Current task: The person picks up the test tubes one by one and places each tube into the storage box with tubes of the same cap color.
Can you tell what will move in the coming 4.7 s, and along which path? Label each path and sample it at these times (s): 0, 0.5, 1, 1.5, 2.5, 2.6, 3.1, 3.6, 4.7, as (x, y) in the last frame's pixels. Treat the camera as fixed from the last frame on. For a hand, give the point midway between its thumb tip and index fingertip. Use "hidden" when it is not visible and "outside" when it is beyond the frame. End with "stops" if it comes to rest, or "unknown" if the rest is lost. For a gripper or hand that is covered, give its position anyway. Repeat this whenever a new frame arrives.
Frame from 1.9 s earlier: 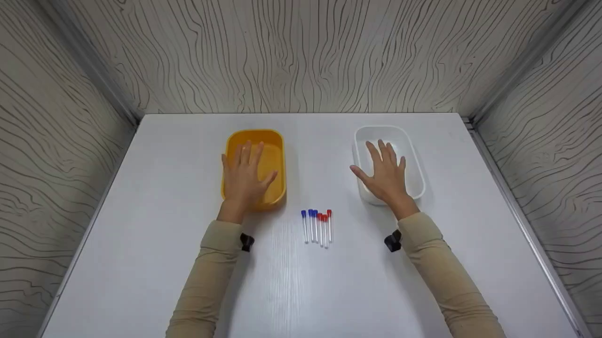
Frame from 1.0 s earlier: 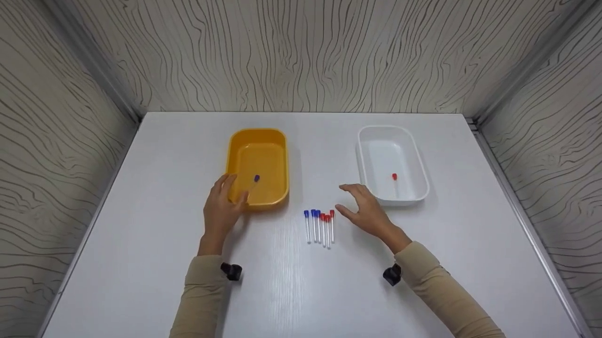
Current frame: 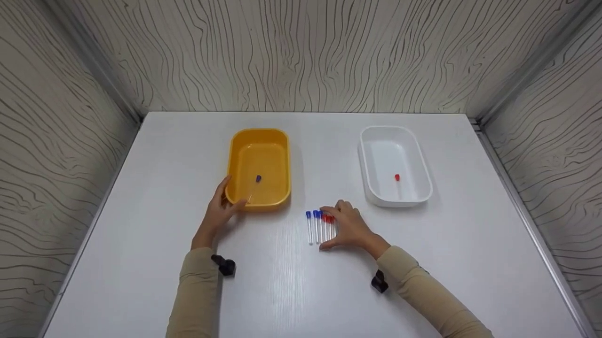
blue-capped test tube: (321, 227) (321, 226) (311, 210) (297, 191) (285, 180) (284, 180) (245, 188) stops
right hand: (327, 236) (326, 234) (315, 220) (302, 199) (290, 189) (290, 188) (294, 190) (304, 202) (325, 235)

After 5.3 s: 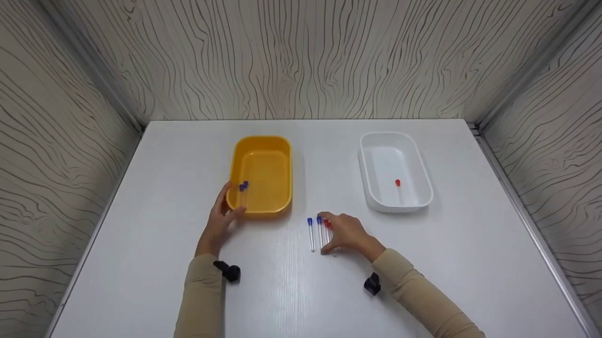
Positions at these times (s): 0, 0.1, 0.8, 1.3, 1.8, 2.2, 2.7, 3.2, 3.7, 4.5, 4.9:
blue-capped test tube: (321, 234) (320, 233) (315, 225) (306, 214) (298, 200) (292, 194) (288, 188) (284, 188) (247, 204) stops
right hand: (326, 242) (325, 241) (320, 234) (312, 223) (304, 209) (297, 201) (293, 195) (290, 195) (290, 196) (300, 202) (305, 210)

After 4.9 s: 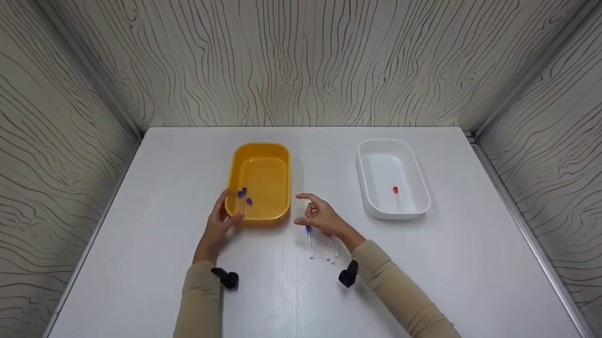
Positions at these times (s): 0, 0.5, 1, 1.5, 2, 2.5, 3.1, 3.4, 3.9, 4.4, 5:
blue-capped test tube: (310, 241) (310, 241) (310, 241) (310, 241) (309, 242) (310, 241) (307, 234) (305, 228) (298, 216) (293, 207) (286, 199)
right hand: (303, 216) (308, 235) (313, 247) (315, 250) (315, 250) (314, 249) (312, 241) (311, 236) (303, 225) (297, 216) (290, 207)

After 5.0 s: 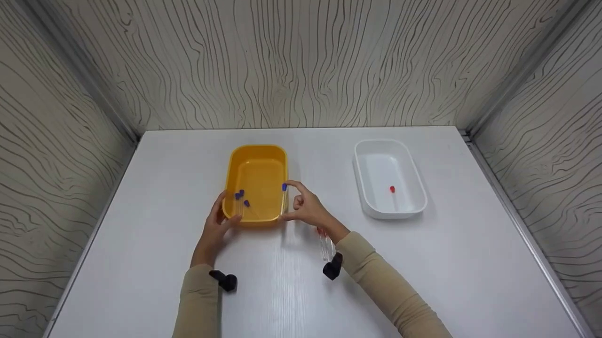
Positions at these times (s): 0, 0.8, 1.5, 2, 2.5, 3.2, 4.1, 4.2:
blue-capped test tube: (283, 200) (282, 198) (259, 208) stops
left hand: (241, 210) (241, 210) (242, 210) (241, 210) (241, 209) (240, 210) (222, 211) (222, 214)
right hand: (288, 208) (287, 204) (289, 205) (296, 207) (311, 211) (343, 213) (405, 211) (413, 210)

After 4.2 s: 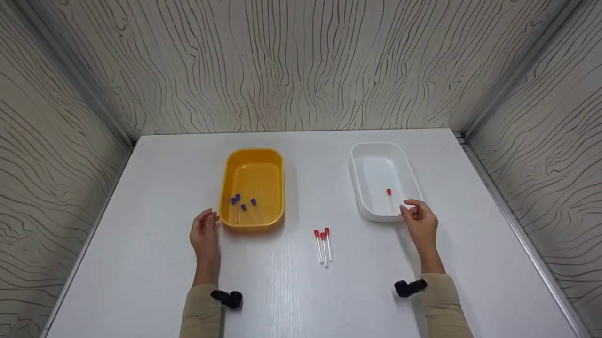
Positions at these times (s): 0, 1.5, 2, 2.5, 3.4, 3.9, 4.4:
red-capped test tube: (319, 247) (319, 247) (319, 247) (319, 247) (318, 248) (321, 239) (331, 224)
left hand: (219, 219) (292, 247) (319, 251) (328, 254) (328, 256) (331, 248) (340, 233)

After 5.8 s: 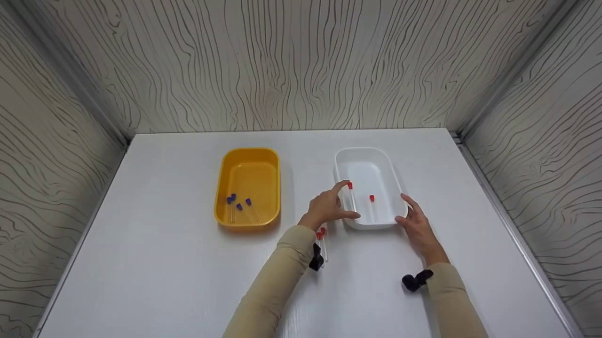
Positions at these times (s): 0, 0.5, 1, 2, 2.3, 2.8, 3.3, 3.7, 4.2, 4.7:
left hand: (362, 207) (359, 208) (358, 208) (349, 214) (343, 223) (339, 240) (330, 251) (329, 255) stops

